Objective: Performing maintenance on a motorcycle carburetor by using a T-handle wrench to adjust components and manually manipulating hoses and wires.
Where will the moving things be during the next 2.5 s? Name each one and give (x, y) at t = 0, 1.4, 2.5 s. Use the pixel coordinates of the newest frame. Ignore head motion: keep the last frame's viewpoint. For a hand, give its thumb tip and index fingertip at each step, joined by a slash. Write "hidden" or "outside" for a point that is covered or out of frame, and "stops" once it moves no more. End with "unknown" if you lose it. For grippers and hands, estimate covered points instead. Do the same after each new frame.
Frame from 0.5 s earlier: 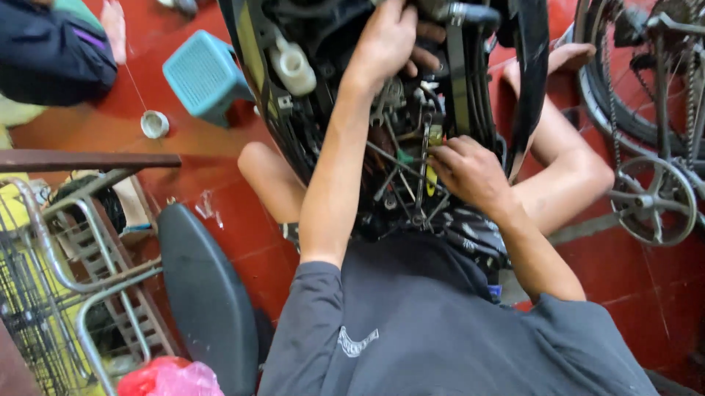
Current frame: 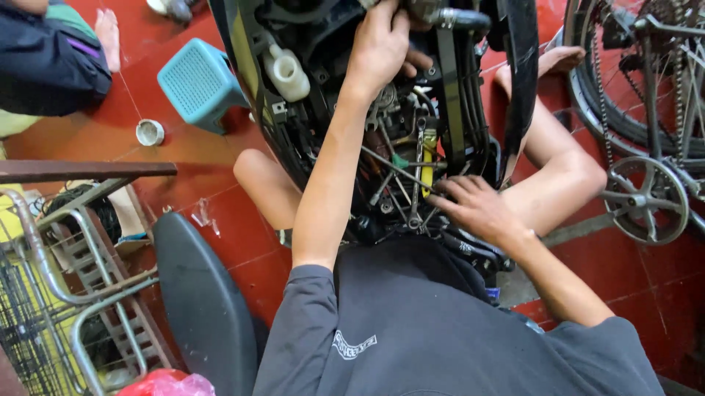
metal T-handle wrench: (410, 177) (561, 15) outside
left hand: (400, 18)/(417, 2) (428, 17)/(415, 9) (428, 13)/(421, 10)
right hand: (453, 208)/(433, 189) (582, 43)/(587, 50) (584, 20)/(581, 0)

